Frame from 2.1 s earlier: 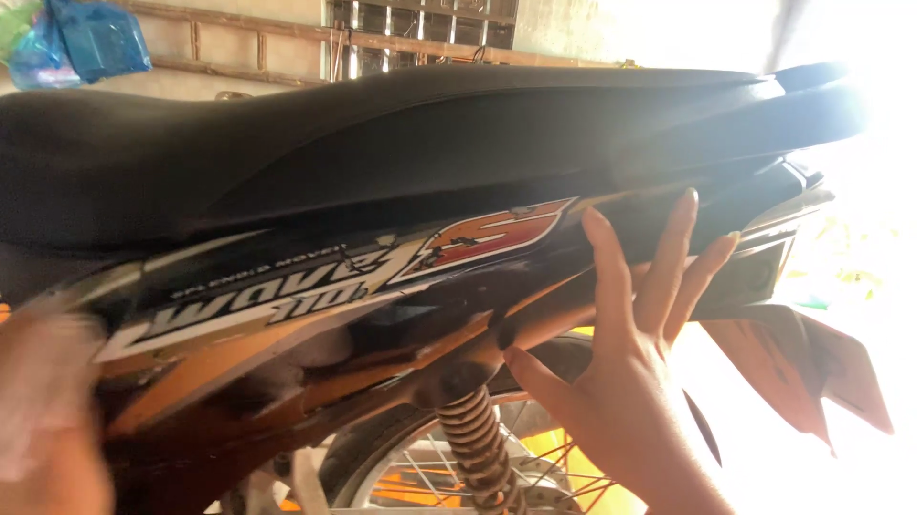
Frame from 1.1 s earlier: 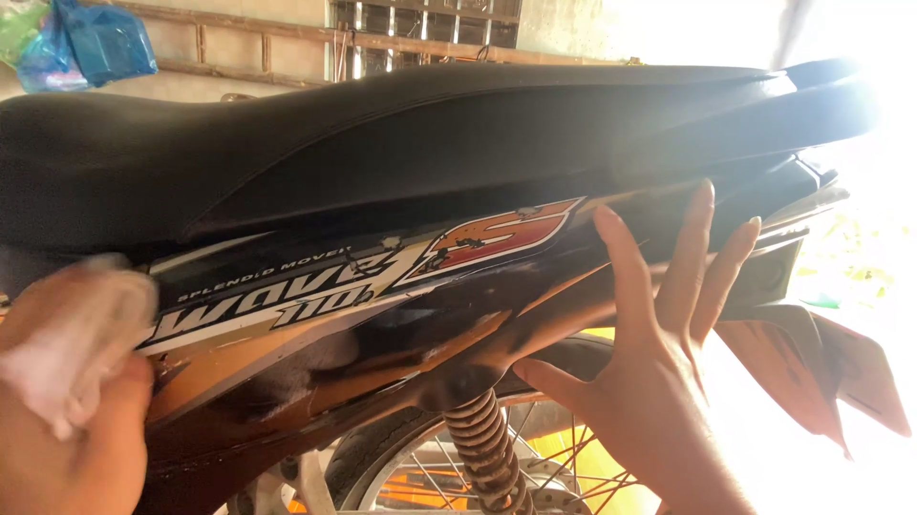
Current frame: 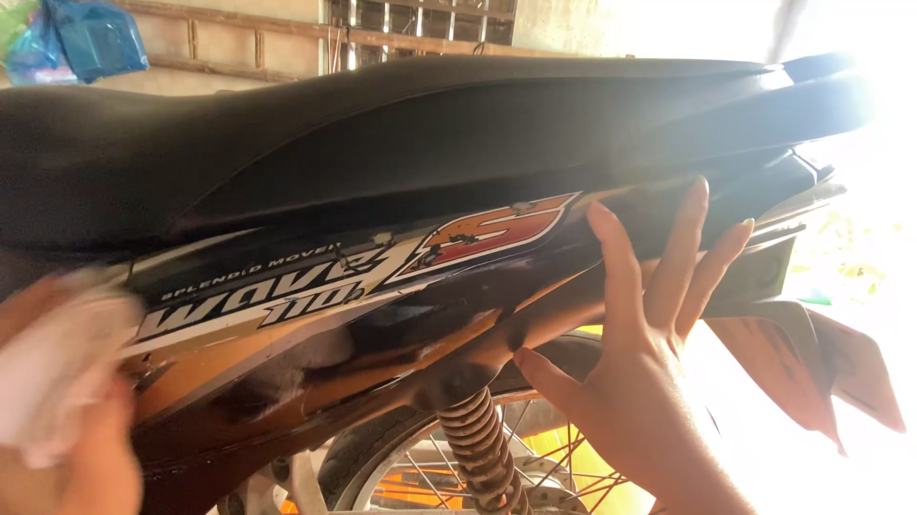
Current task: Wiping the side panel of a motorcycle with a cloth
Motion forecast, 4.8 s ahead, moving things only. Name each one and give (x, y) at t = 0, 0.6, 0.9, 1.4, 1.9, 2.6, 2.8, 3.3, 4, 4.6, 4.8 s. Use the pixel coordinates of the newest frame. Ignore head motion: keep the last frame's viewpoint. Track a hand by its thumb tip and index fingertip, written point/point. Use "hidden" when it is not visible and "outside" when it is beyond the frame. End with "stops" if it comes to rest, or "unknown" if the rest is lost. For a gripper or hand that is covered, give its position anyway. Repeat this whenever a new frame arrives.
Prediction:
white cloth: (64, 365) (152, 435) (221, 373) (174, 422) (215, 341) (187, 380) (178, 381) (138, 420) (206, 349) (187, 401) (188, 390)
left hand: (110, 378)/(76, 312) (224, 421)/(221, 392) (271, 400)/(268, 337) (202, 407)/(204, 377) (242, 395)/(233, 297) (218, 392)/(218, 334) (195, 420)/(199, 335) (192, 388)/(165, 368) (227, 389)/(226, 288) (215, 394)/(208, 347) (194, 388)/(203, 328)
right hand: (538, 353)/(582, 217) (536, 352)/(585, 215) (531, 350)/(585, 216) (503, 351)/(591, 215) (513, 348)/(587, 212) (519, 351)/(588, 215) (511, 357)/(581, 207) (516, 351)/(578, 207) (517, 350)/(580, 205) stops

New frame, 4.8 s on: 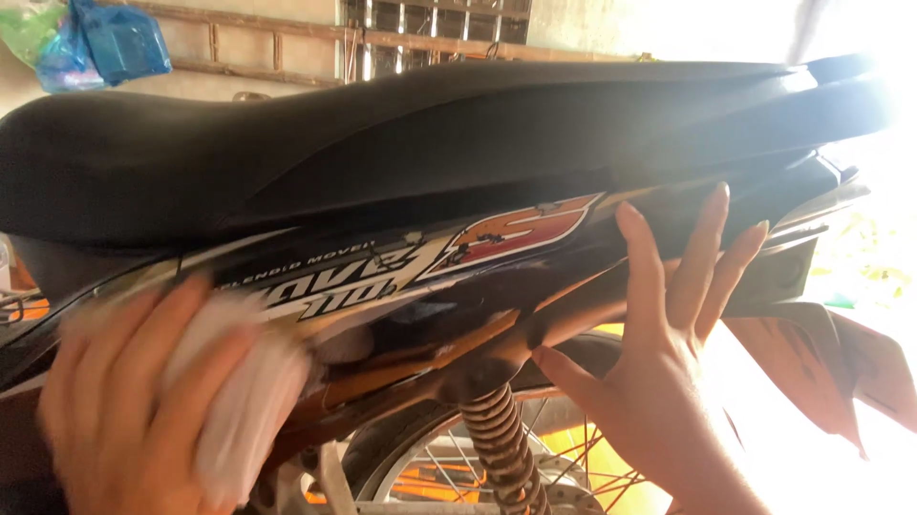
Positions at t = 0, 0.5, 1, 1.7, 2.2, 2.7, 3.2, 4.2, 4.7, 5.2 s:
white cloth: (229, 386) (197, 414) (225, 373) (245, 406) (287, 405) (310, 335) (290, 361) (272, 396) (293, 342) (277, 379)
left hand: (235, 384)/(243, 326) (236, 407)/(225, 371) (271, 373)/(231, 330) (294, 433)/(288, 358) (335, 412)/(343, 361) (344, 424)/(335, 290) (311, 394)/(308, 311) (294, 390)/(301, 347) (315, 392)/(309, 290) (302, 443)/(286, 325)
right hand: (550, 347)/(619, 210) (549, 347)/(619, 211) (547, 346)/(621, 209) (551, 348)/(626, 209) stops

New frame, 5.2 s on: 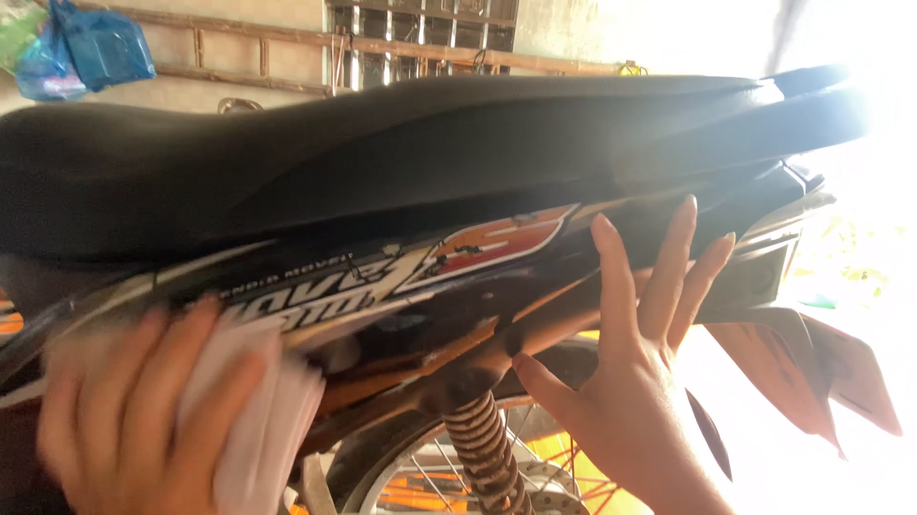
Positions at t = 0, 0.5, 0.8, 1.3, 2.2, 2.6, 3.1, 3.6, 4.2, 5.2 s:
white cloth: (244, 401) (248, 439) (338, 395) (309, 423) (351, 377) (359, 354) (307, 408) (250, 425) (268, 398) (296, 363)
left hand: (268, 466)/(255, 345) (305, 418)/(310, 397) (363, 441)/(402, 357) (363, 426)/(382, 372) (370, 426)/(397, 344) (381, 406)/(403, 306) (329, 414)/(345, 352) (285, 405)/(297, 376) (293, 390)/(293, 354) (316, 399)/(323, 306)

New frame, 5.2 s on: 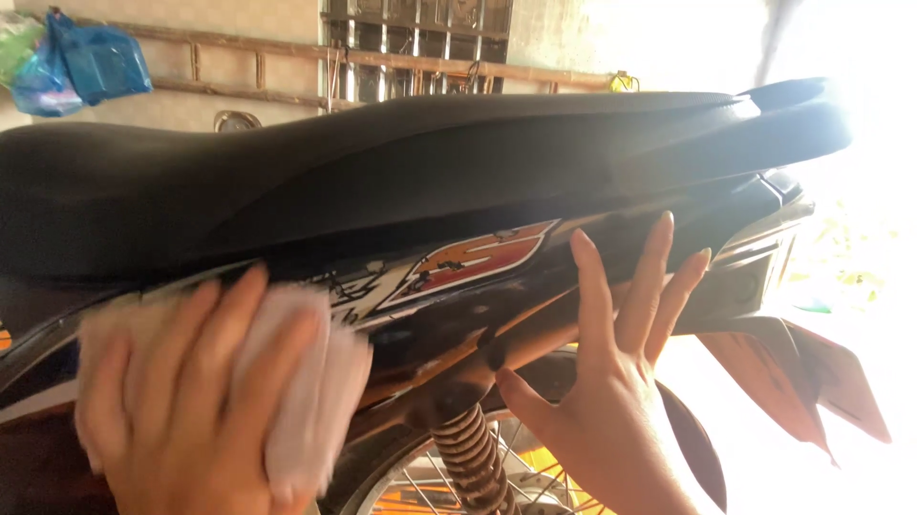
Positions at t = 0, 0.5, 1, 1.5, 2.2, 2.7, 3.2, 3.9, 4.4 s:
white cloth: (279, 379) (315, 413) (214, 423) (168, 451) hidden hidden (44, 382) (16, 397) (174, 409)
left hand: (300, 415)/(307, 321) (366, 412)/(380, 357) (230, 411)/(261, 376) (199, 441)/(212, 412) unknown

